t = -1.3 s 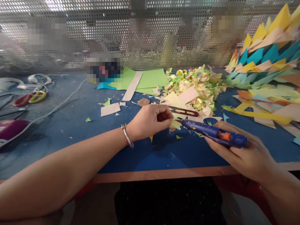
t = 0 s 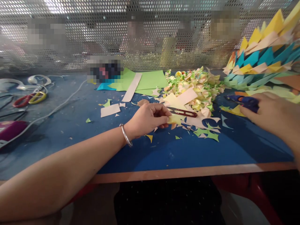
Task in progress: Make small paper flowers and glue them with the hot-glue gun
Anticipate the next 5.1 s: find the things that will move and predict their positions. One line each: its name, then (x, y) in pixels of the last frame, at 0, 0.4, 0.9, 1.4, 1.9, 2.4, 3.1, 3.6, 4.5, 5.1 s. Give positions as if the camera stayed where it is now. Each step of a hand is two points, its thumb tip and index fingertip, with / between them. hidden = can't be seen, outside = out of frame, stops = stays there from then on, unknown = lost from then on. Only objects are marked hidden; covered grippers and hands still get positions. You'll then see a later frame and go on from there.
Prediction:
blue hot-glue gun: (245, 102) (237, 109) (230, 110) stops
small yellow paper flower: (174, 119) (174, 118) (172, 114) (170, 114) (170, 110) (169, 115) (166, 119) stops
left hand: (172, 121)/(171, 120) (172, 119)/(170, 119) (169, 111)/(168, 115) (171, 115)/(168, 118) (170, 112)/(167, 116) (164, 104)/(158, 113) (157, 111)/(159, 111) (156, 111)/(159, 111) (162, 112)/(167, 111) (167, 117)/(170, 115)
right hand: (238, 105)/(245, 101) (217, 113)/(221, 108) (176, 116)/(179, 121) (173, 115)/(175, 120) (172, 113)/(174, 118) (172, 117)/(175, 122) (172, 120)/(177, 124) (181, 123)/(179, 123) (186, 124)/(186, 123) (187, 123)/(186, 121)

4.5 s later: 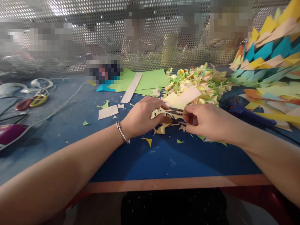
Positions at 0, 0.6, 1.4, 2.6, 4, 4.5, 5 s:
dark red thread snips: (176, 112) (176, 112) (176, 112) (176, 112) (179, 111) (186, 105) (170, 92)
pale pink paper rectangle: (108, 112) (108, 112) (108, 112) (108, 112) (155, 99) (171, 112) (168, 109)
thin blue stick tool: (174, 114) (176, 114) (184, 112) (175, 117) (180, 123) stops
left hand: (162, 113)/(168, 112) (167, 118)/(171, 117) (164, 109)/(171, 108) (117, 106)/(113, 104) (158, 94)/(155, 96) (173, 102)/(168, 109) (172, 99)/(167, 106)
right hand: (189, 127)/(189, 126) (190, 125)/(189, 123) (186, 112)/(184, 112) (179, 120)/(178, 119) (186, 116)/(188, 118) (180, 108)/(184, 110) (174, 106)/(177, 108)

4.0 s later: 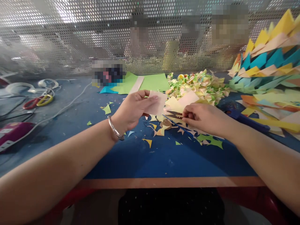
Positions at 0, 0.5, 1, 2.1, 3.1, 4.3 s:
dark red thread snips: (178, 115) (185, 109) (171, 98) (176, 105) (173, 108) (176, 109)
pale pink paper rectangle: (156, 103) (170, 116) (166, 114) (165, 121) (154, 107) (157, 106)
left hand: (159, 98)/(157, 100) (172, 107)/(168, 113) (172, 104)/(167, 110) (175, 121)/(172, 120) (159, 107)/(156, 108) (163, 110)/(160, 110)
right hand: (185, 120)/(187, 122) (179, 112)/(183, 114) (173, 110)/(177, 112) (180, 95)/(183, 107) (173, 112)/(176, 117) (173, 114)/(181, 121)

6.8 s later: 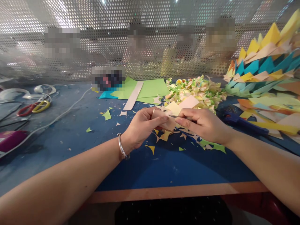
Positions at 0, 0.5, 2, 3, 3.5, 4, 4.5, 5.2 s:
pale pink paper rectangle: (165, 120) (166, 122) (170, 125) (171, 126) (173, 127) stops
left hand: (171, 117)/(168, 123) (172, 120)/(167, 122) (175, 125)/(174, 129) (173, 124)/(176, 129) (172, 124)/(176, 131) (172, 124)/(174, 132) (174, 126)/(174, 132) (173, 123)/(170, 131)

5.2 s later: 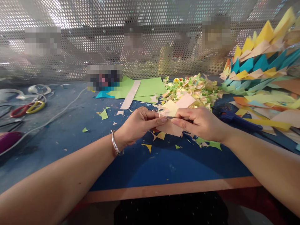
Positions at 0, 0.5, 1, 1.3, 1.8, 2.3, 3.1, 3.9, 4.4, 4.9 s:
pale pink paper rectangle: (170, 127) (171, 128) (172, 128) (172, 129) (173, 130) (173, 129) (175, 132) (174, 133) (173, 135) (147, 121)
left hand: (169, 121)/(166, 129) (168, 120)/(167, 130) (169, 121)/(166, 132) (169, 121)/(165, 132) (170, 122)/(166, 133) (170, 122)/(169, 133) (171, 123)/(165, 135) (171, 123)/(163, 135) (171, 126)/(164, 134) (146, 113)/(147, 115)

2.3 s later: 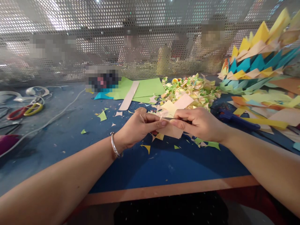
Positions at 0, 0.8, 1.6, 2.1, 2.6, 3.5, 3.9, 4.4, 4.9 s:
dark red thread snips: (172, 118) (171, 119) (171, 119) (171, 119) (171, 119) (176, 120) (178, 117) (177, 122) hidden
pale pink paper rectangle: (171, 129) (173, 132) (173, 133) (172, 135) (146, 122) hidden hidden hidden hidden
thin blue stick tool: hidden hidden hidden hidden (169, 124) (169, 124) (169, 124) (169, 126) (172, 130)
tiny pink fringed paper strip: hidden hidden hidden hidden (145, 107) (160, 119) (158, 115) (164, 122) (163, 124)
left hand: (168, 123)/(167, 134) (169, 124)/(164, 136) (169, 124)/(162, 135) (169, 127)/(163, 135) (145, 114)/(145, 115) (160, 120)/(163, 119) (158, 115)/(159, 116) (162, 121)/(162, 125) (162, 130)/(162, 135)
right hand: (171, 123)/(188, 127) (171, 124)/(187, 127) (170, 124)/(185, 128) (171, 123)/(186, 129) (170, 123)/(185, 128) (167, 128)/(180, 127) (172, 122)/(183, 122) (169, 127)/(166, 121) (169, 131)/(164, 130)

